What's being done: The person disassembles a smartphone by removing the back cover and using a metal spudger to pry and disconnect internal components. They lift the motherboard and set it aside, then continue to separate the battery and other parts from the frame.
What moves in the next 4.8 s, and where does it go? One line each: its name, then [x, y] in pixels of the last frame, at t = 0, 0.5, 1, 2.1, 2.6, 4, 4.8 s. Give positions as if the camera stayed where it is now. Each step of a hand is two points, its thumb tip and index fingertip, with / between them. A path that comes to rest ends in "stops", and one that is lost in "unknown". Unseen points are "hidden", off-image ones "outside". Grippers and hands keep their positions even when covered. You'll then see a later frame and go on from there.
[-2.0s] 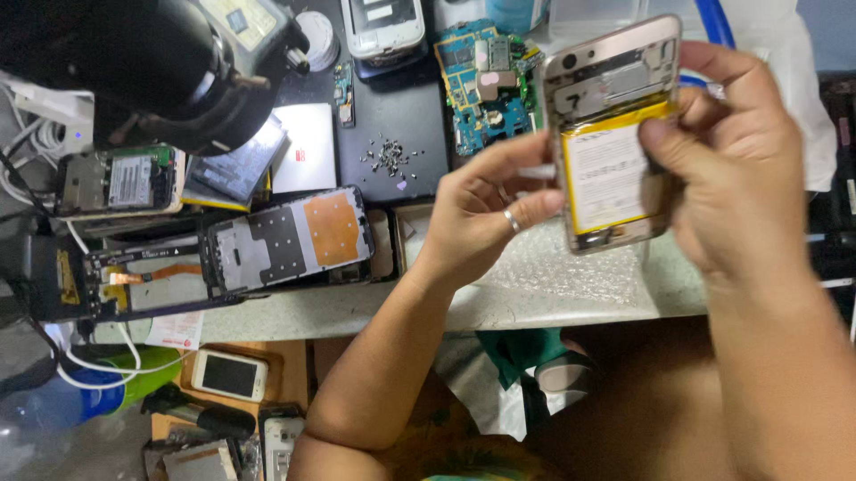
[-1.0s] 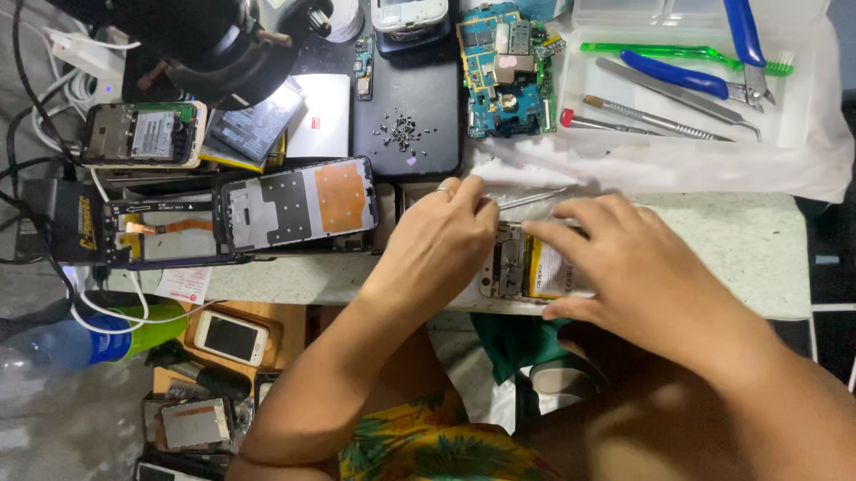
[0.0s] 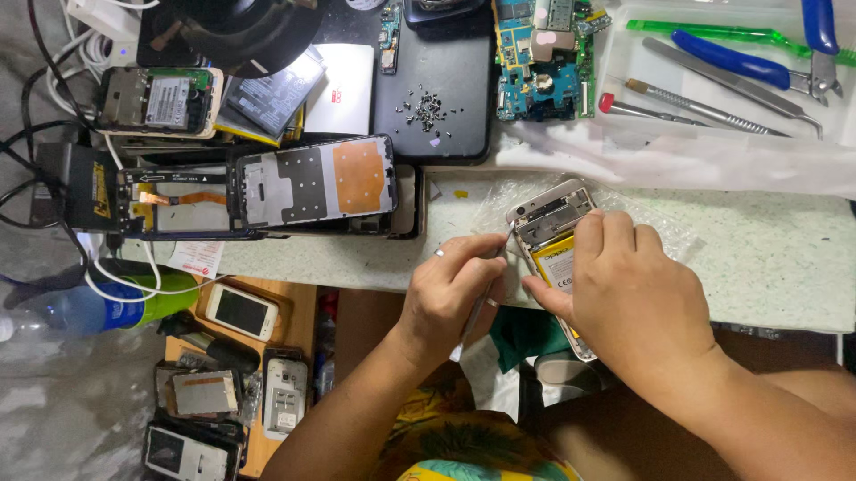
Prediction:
metal spudger: [481, 294] [462, 266] [490, 278] [478, 271] [496, 277] [500, 285] [495, 288]
gold camera cover strip: [544, 199] [547, 200] [547, 199] [551, 196] [548, 195] [548, 215] [585, 154]
left hand: [501, 277]/[499, 263] [494, 249]/[482, 247] [510, 279]/[506, 276] [507, 253]/[495, 246] [506, 271]/[516, 246] [514, 264]/[511, 268] [510, 264]/[503, 275]
right hand: [532, 281]/[600, 241] [533, 286]/[600, 239] [535, 283]/[599, 223] [536, 283]/[599, 224] [534, 281]/[596, 234] [544, 214]/[540, 203] [605, 133]/[604, 138]

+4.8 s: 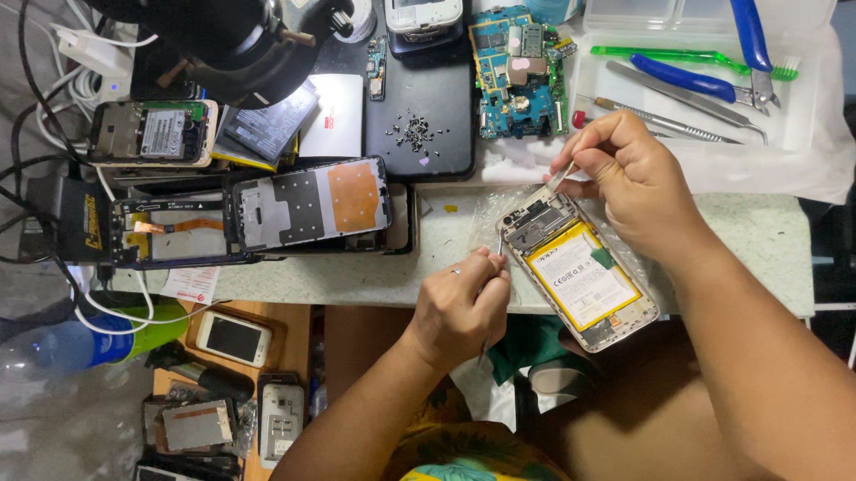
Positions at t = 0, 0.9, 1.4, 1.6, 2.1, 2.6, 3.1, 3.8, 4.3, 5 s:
opened gold smartphone with yellow-edged battery: [578, 267] [567, 266] [569, 261] [569, 261] [569, 261] [569, 261] [569, 261] [597, 255] [605, 254] [606, 255]
metal spudger: [491, 297] [500, 295] [500, 297] [498, 298] [501, 304] [501, 305] [501, 307] [497, 309] [498, 320] [498, 321]
gold camera cover strip: [564, 171] [520, 212] [549, 166] [595, 141] [778, 37] [536, 126] [339, 198] stops
left hand: [504, 273]/[498, 283] [514, 273]/[509, 277] [513, 274]/[508, 278] [512, 275]/[507, 279] [514, 280]/[509, 282] [516, 288]/[519, 280] [515, 293]/[512, 286] [513, 298]/[514, 289] [521, 294]/[515, 294] [522, 296]/[515, 293]
right hand: [582, 151]/[581, 156] [524, 220]/[520, 186] [551, 178]/[560, 180] [590, 135]/[590, 152] [769, 65]/[771, 68] [368, 193]/[353, 182] [558, 233]/[584, 182] [583, 298]/[584, 204] [594, 296]/[587, 203] [593, 296]/[587, 205]

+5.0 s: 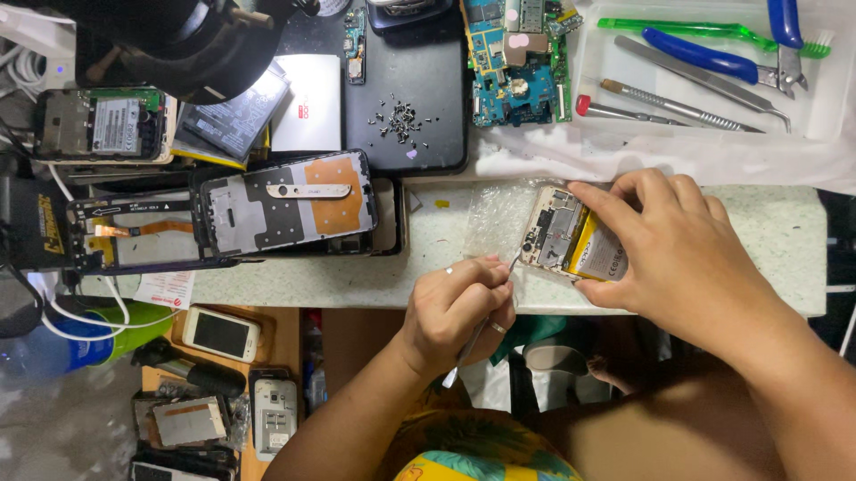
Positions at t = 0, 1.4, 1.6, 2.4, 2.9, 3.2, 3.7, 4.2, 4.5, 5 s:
opened gold smartphone with yellow-edged battery: [602, 243] [596, 243] [596, 244] [599, 243] [601, 244] [587, 244] [577, 240] [570, 251] [568, 254] [564, 256]
metal spudger: [483, 319] [483, 303] [482, 305] [494, 288] [491, 284] [468, 306] [484, 311] [484, 309] [501, 312] [493, 310]
left hand: [510, 291]/[502, 289] [509, 272]/[502, 273] [509, 273]/[501, 275] [515, 256]/[505, 264] [513, 253]/[505, 259] [502, 273]/[492, 280] [511, 287]/[502, 292] [511, 283]/[501, 289] [523, 293]/[513, 295] [518, 282]/[504, 281]
right hand: [587, 285]/[583, 185] [579, 285]/[569, 187] [580, 283]/[567, 186] [578, 283]/[566, 184] [584, 285]/[571, 188] [562, 279]/[574, 170] [574, 291]/[584, 191] [564, 297]/[584, 199] [558, 299]/[588, 207] [559, 302]/[582, 209]

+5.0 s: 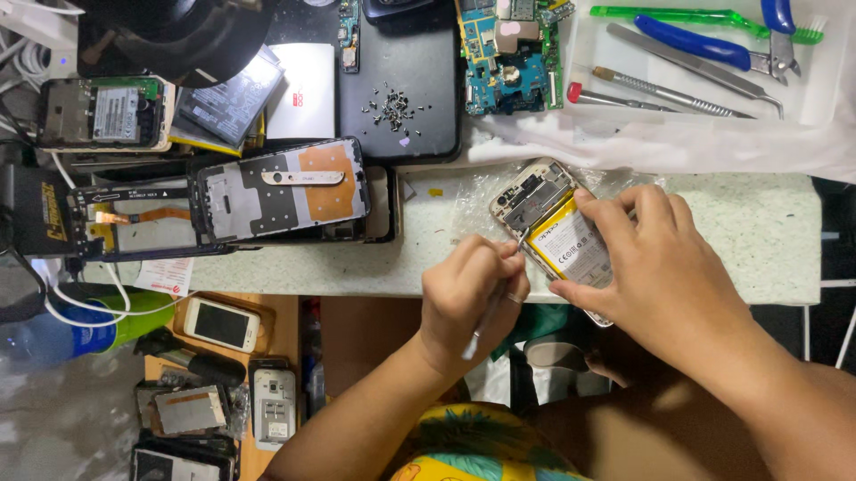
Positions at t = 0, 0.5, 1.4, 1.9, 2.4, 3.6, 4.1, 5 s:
metal spudger: [496, 295] [525, 300] [483, 293] [489, 198] [508, 288] [536, 270] [554, 283] [521, 266]
left hand: [522, 267]/[508, 266] [535, 278]/[529, 277] [508, 267]/[495, 271] [506, 223]/[510, 213] [526, 299]/[519, 287] [558, 255]/[547, 259] [565, 259]/[553, 267] [548, 275]/[540, 259]

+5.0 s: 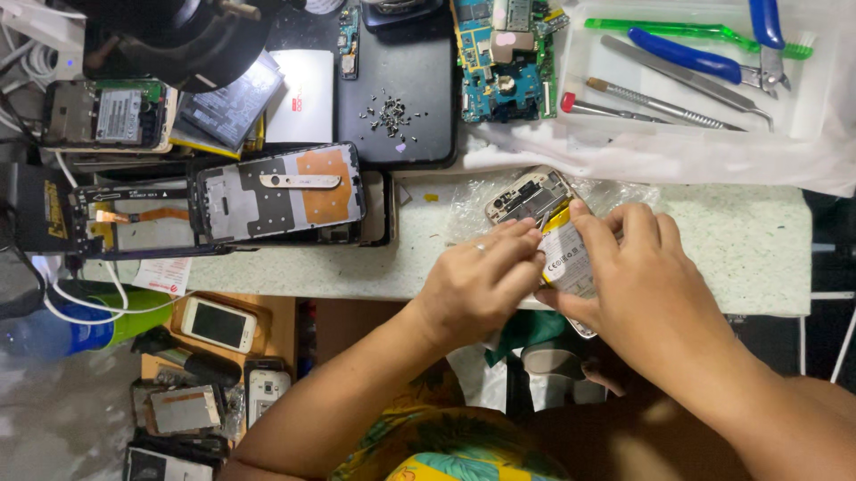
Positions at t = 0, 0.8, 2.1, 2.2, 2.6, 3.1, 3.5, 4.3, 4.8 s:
opened gold smartphone with yellow-edged battery: [564, 250] [563, 254] [562, 247] [567, 248] [565, 248] [563, 245] [567, 247] [569, 213] [573, 211]
metal spudger: [511, 271] [442, 283] [452, 291] [450, 293] [451, 291] [452, 293] [439, 289] [452, 310] [475, 316]
left hand: [537, 281]/[530, 265] [472, 257]/[459, 261] [481, 268]/[470, 272] [481, 268]/[468, 272] [478, 265]/[466, 271] [479, 266]/[468, 270] [466, 254]/[457, 256] [485, 281]/[474, 287] [490, 299]/[477, 308]
right hand: [554, 298]/[581, 207] [552, 300]/[586, 208] [562, 289]/[591, 190] [578, 280]/[605, 205] [589, 243]/[580, 194] [553, 310]/[551, 238] [594, 313]/[591, 241] [563, 286]/[538, 250] [581, 296]/[538, 250]

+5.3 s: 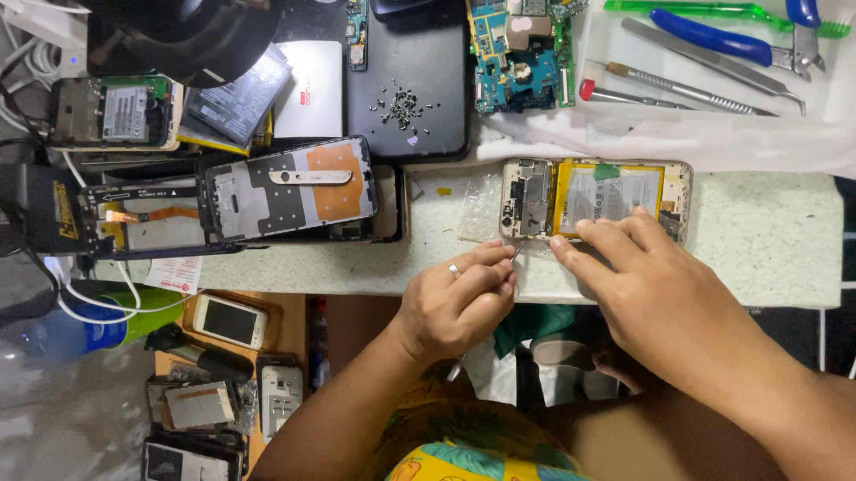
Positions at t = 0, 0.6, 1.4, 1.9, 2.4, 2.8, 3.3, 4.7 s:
opened gold smartphone with yellow-edged battery: [597, 202] [596, 201] [591, 202] [595, 198] [592, 183] stops
metal spudger: [484, 309] [483, 299] [482, 308] [485, 304] [484, 296] [514, 260] [514, 267] [504, 273]
left hand: [513, 277]/[499, 288] [511, 269]/[498, 282] [508, 275]/[497, 286] [509, 276]/[502, 281] [515, 267]/[508, 264] [539, 256]/[534, 258] [531, 250]/[529, 252] [511, 260]/[504, 273]
right hand: [609, 290]/[555, 235] [610, 290]/[552, 236] [591, 221]/[594, 204] [575, 241]/[581, 202] [587, 198]/[589, 176] [585, 199]/[590, 177] [584, 204]/[590, 182] [585, 209]/[592, 191]

